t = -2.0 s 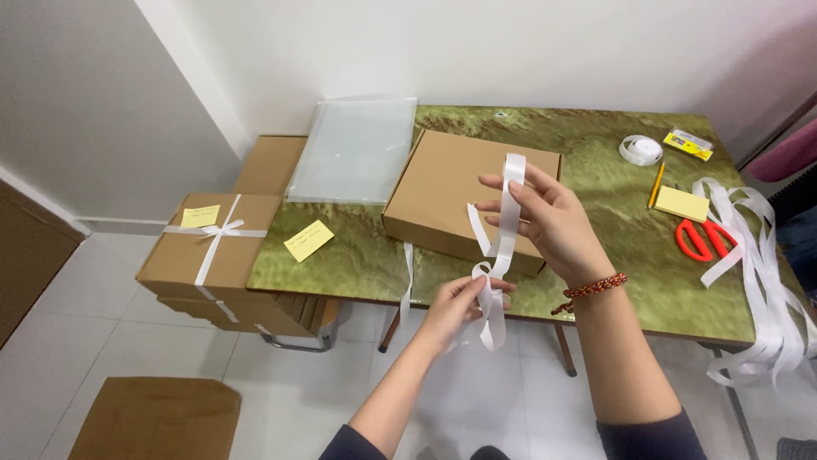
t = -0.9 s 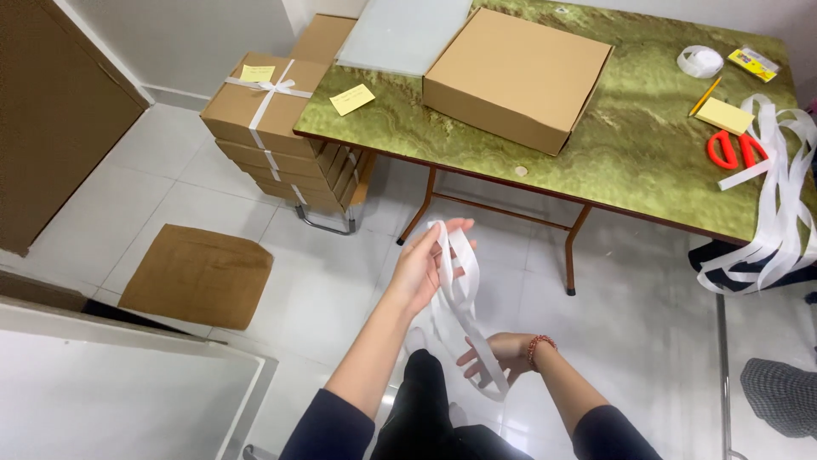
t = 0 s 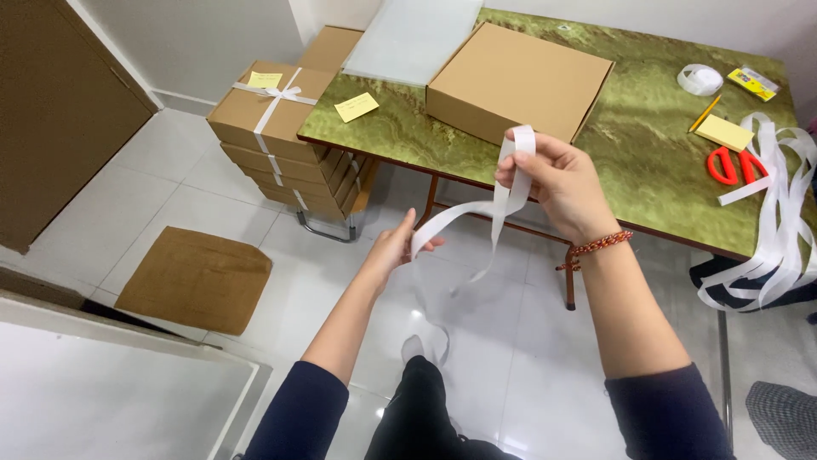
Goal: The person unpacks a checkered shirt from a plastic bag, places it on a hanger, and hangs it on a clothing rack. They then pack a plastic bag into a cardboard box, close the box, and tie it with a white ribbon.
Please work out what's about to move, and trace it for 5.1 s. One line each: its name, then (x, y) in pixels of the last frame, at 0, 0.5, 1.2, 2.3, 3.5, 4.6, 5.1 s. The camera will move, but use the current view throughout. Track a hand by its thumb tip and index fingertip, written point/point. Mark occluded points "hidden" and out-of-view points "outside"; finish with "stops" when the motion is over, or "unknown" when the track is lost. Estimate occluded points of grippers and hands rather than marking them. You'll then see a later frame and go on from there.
long white ribbon strip: (499, 207) (479, 214) (486, 185) (481, 217) (477, 197) (482, 255) (457, 254)
left hand: (413, 209)/(433, 248) (499, 172)/(511, 165) (472, 151)/(477, 134) (492, 182)/(504, 177) (484, 159)/(486, 146) (423, 228)/(407, 185) (445, 202)/(441, 178)
right hand: (514, 156)/(510, 135) (510, 103)/(491, 89) (512, 118)/(503, 133) (502, 137)/(482, 90) (474, 247)/(465, 247) (469, 223)/(460, 221) (457, 191)/(451, 194)

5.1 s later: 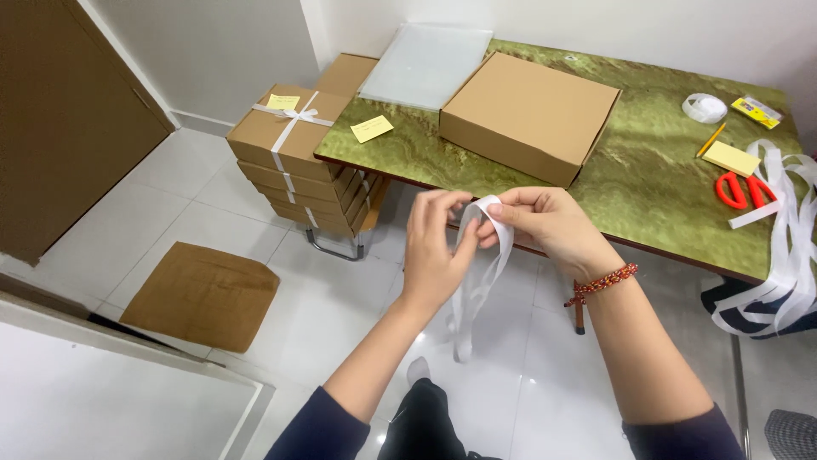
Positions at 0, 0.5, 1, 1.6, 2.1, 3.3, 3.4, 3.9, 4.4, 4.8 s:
long white ribbon strip: (485, 271) (493, 243) (503, 233) (517, 218) (515, 244) (523, 247) (523, 244) (513, 237) (503, 212) (512, 201)
left hand: (473, 220)/(470, 196) (490, 252)/(487, 239) (476, 273)/(479, 270) (432, 307)/(434, 291) (532, 211)/(519, 196) (544, 187)/(536, 182) (532, 182)/(527, 176) (528, 222)/(495, 155) (522, 242)/(523, 233) (512, 248)/(521, 261)
right hand: (486, 209)/(478, 212) (479, 187)/(477, 195) (525, 132)/(529, 147) (542, 134)/(540, 145) (535, 159)/(532, 166) (541, 178)/(522, 183) (529, 186)/(515, 188) (530, 155)/(516, 157) (525, 117)/(507, 135) (550, 95)/(532, 101)

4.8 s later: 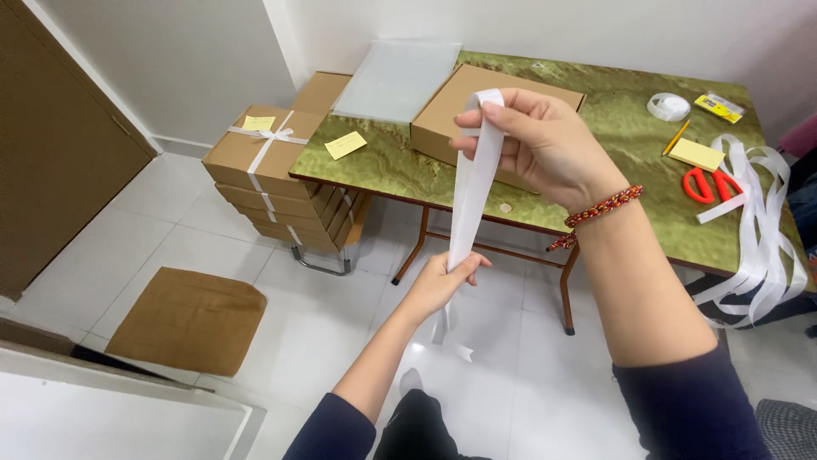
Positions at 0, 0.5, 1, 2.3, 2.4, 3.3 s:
long white ribbon strip: (468, 211) (449, 198) (458, 245) (710, 240) (753, 222) (761, 195)
left hand: (477, 256)/(488, 268) (447, 240)/(464, 251) (440, 230)/(450, 219) (694, 219)/(705, 199) (734, 206)/(744, 189) (740, 163)/(722, 157)
right hand: (486, 108)/(473, 114) (524, 76)/(505, 78) (510, 277)/(523, 256) (711, 239)/(707, 242) (752, 226)/(748, 228) (761, 166)/(763, 170)

